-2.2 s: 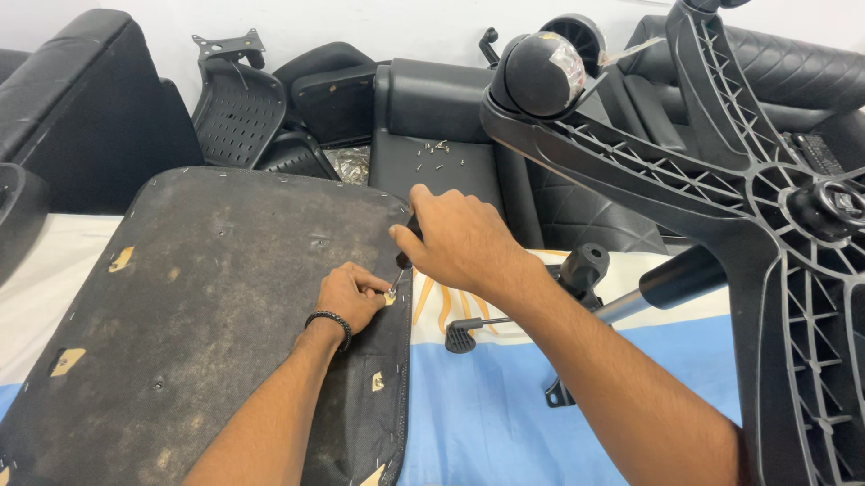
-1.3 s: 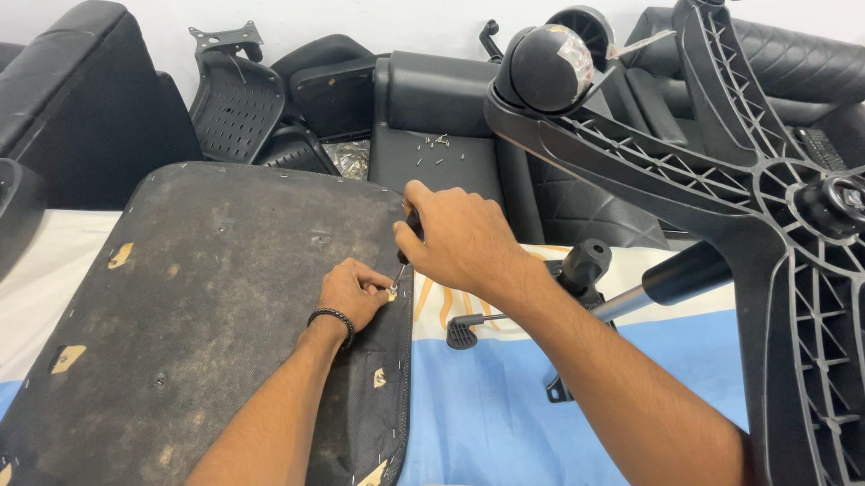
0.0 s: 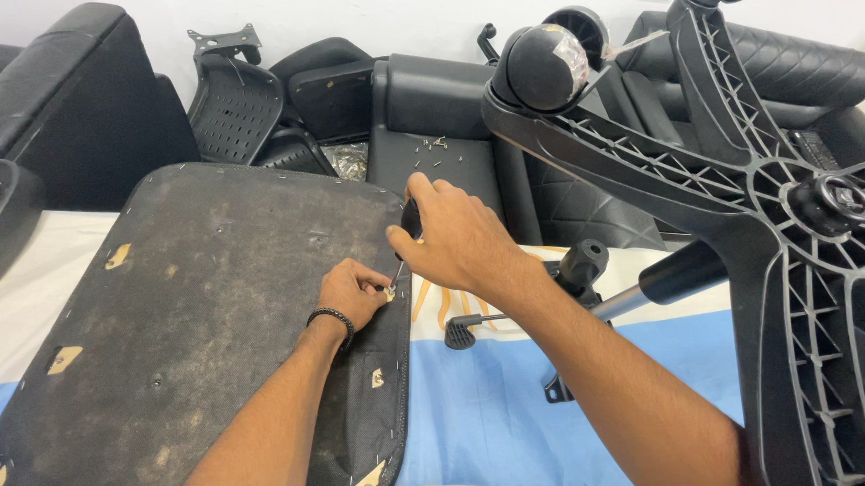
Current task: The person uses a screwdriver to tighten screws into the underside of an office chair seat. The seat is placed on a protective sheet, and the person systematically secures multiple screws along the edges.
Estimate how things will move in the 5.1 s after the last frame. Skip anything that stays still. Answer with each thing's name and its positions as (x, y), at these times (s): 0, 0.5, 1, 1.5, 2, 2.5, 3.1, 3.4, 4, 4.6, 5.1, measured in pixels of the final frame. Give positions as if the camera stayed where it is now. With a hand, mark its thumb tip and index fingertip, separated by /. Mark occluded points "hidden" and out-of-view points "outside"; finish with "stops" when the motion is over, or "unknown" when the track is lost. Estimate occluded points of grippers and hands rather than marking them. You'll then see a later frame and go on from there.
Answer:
left hand: (382, 297)/(385, 287) (382, 296)/(385, 286) (383, 298)/(387, 287) (390, 298)/(389, 287) (390, 296)/(387, 287) (390, 299)/(386, 288) (392, 298)/(387, 286) (391, 299)/(388, 288) (383, 290)/(392, 281) (388, 295)/(391, 280) (395, 266)/(392, 259)
right hand: (397, 229)/(420, 207) (395, 230)/(425, 209) (406, 228)/(428, 216) (407, 236)/(419, 211) (405, 239)/(417, 209) (411, 238)/(421, 203) (404, 222)/(425, 200) (404, 219)/(418, 203) (414, 234)/(409, 196) (408, 221)/(405, 189) (399, 223)/(391, 186)

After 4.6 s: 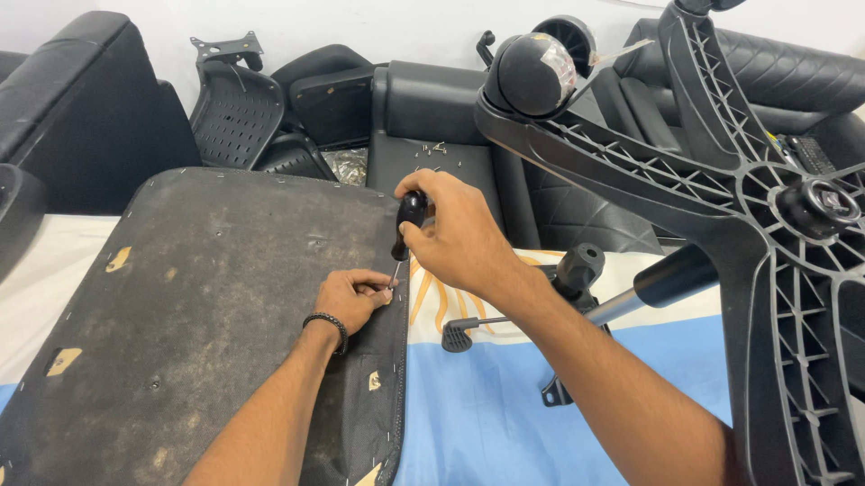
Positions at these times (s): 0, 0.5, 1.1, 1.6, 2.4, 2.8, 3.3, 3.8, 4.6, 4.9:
left hand: (388, 298)/(390, 284) (394, 270)/(391, 263) (394, 284)/(396, 273) (393, 297)/(391, 281) (393, 297)/(384, 288) (395, 299)/(391, 290) stops
right hand: (407, 225)/(403, 193) (397, 227)/(390, 190) (386, 218)/(405, 195) (388, 229)/(422, 229) (401, 235)/(421, 213) (403, 237)/(421, 213) (400, 238)/(423, 208) (396, 228)/(431, 227) (402, 228)/(420, 215) (399, 230)/(422, 216)

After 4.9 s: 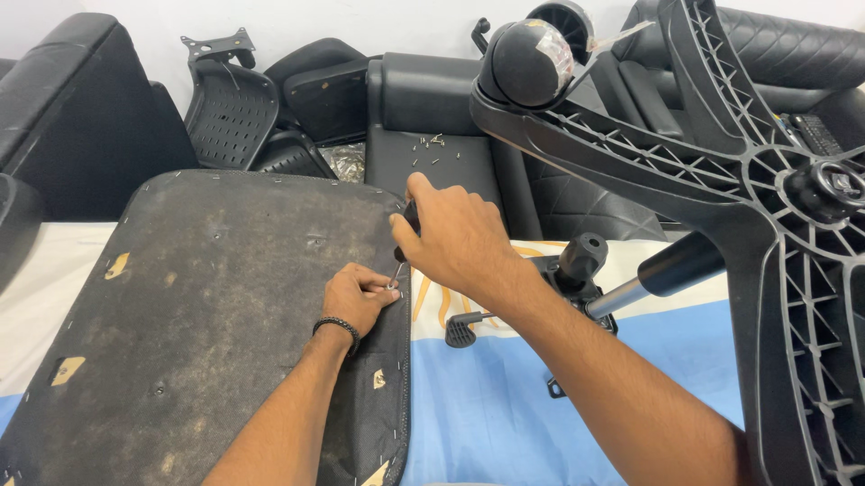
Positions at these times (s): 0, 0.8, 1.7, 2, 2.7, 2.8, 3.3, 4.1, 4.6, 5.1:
right hand: (398, 224)/(422, 210) (401, 225)/(427, 214) (399, 234)/(417, 208) (394, 233)/(415, 207) (402, 238)/(422, 216) (402, 240)/(419, 209) (406, 244)/(422, 211) (400, 227)/(414, 204) (395, 225)/(405, 207) (399, 219)/(416, 198)

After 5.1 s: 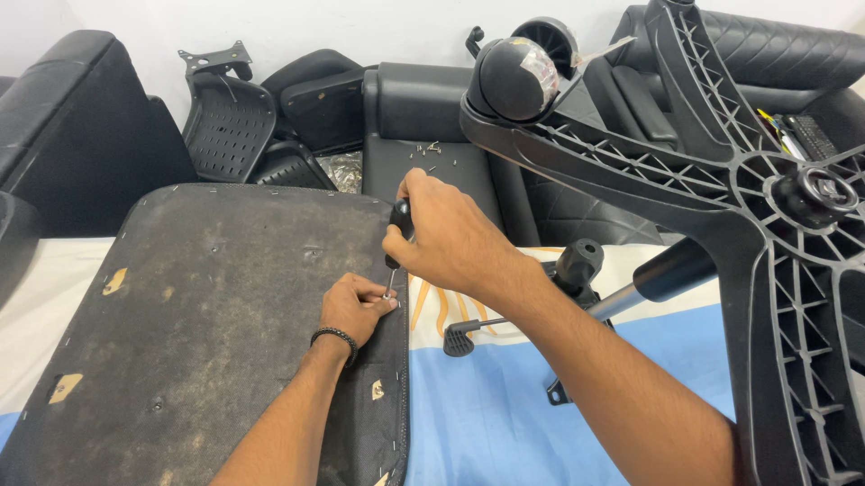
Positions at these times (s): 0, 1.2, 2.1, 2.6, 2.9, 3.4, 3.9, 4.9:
black-handled screwdriver: (397, 240) (396, 250) (391, 253) (397, 253) (402, 256) (406, 257) (408, 256) (413, 253)
right hand: (396, 229)/(413, 207) (383, 256)/(412, 232) (383, 262)/(407, 233) (391, 257)/(418, 236) (408, 264)/(414, 239) (411, 266)/(422, 248) (399, 257)/(418, 246) (407, 259)/(426, 239)

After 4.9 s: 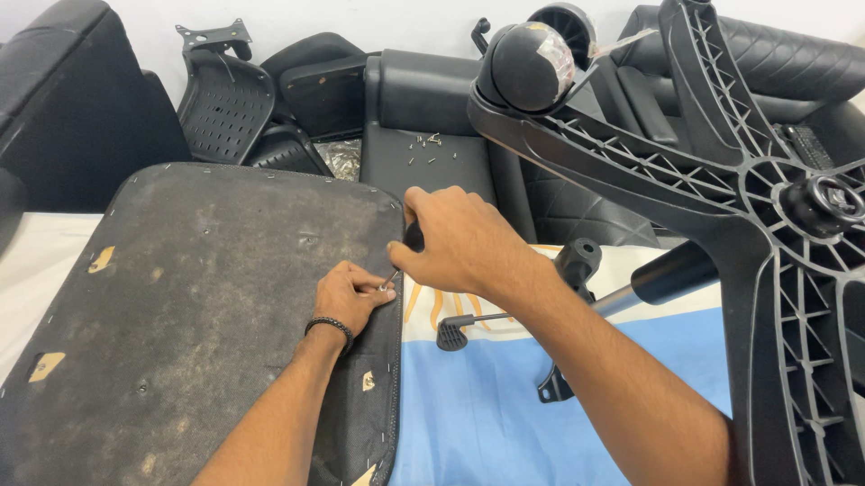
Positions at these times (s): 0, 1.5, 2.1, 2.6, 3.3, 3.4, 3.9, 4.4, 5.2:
black-handled screwdriver: (411, 244) (410, 261) (417, 262) (414, 254) (403, 254) stops
right hand: (404, 250)/(425, 231) (406, 284)/(417, 258) (417, 278)/(444, 266) (413, 268)/(437, 254) (395, 278)/(409, 255) (396, 276)/(404, 258) (390, 262)/(406, 247) (405, 270)/(393, 257) (413, 277)/(408, 258)

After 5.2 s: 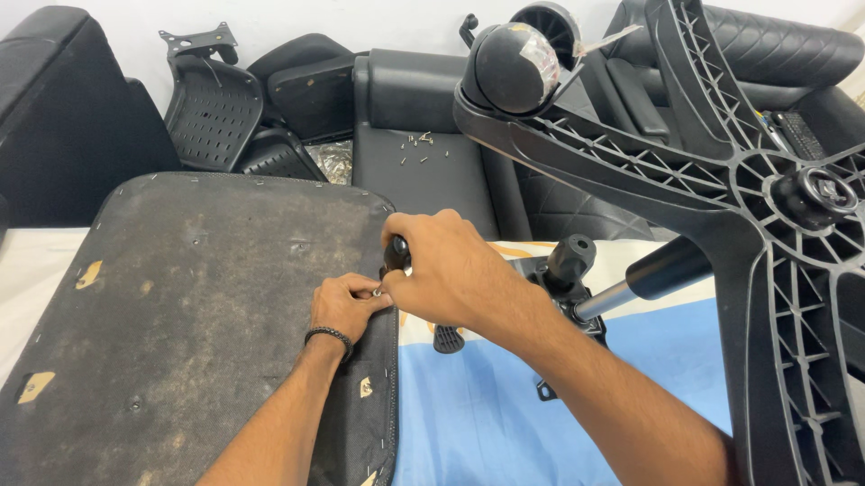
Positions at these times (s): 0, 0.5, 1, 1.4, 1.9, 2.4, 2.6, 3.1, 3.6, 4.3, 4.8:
black-handled screwdriver: (395, 259) (401, 257) (394, 261) (394, 268) (395, 270) (385, 272) (357, 286) (324, 368) (361, 369) (392, 334) (392, 332)
small metal screw: (377, 293) (377, 291) (374, 292) (373, 293) (372, 293) (373, 292) (370, 292) (364, 293) (329, 316) (270, 356) (293, 355)
left hand: (389, 301)/(382, 288) (392, 300)/(382, 289) (387, 300)/(380, 286) (389, 299)/(379, 292) (389, 301)/(380, 292) (390, 300)/(379, 299) (388, 298)/(374, 299) (384, 297)/(377, 291) (325, 330)/(331, 323) (269, 362)/(271, 340) (270, 328)/(293, 334)
right hand: (404, 280)/(399, 261) (398, 276)/(404, 248) (405, 284)/(400, 262) (386, 296)/(405, 264) (395, 281)/(408, 266) (402, 301)/(388, 262) (405, 295)/(389, 277) (348, 356)/(328, 330) (326, 371)/(331, 341) (386, 355)/(410, 360) (381, 351)/(401, 351)

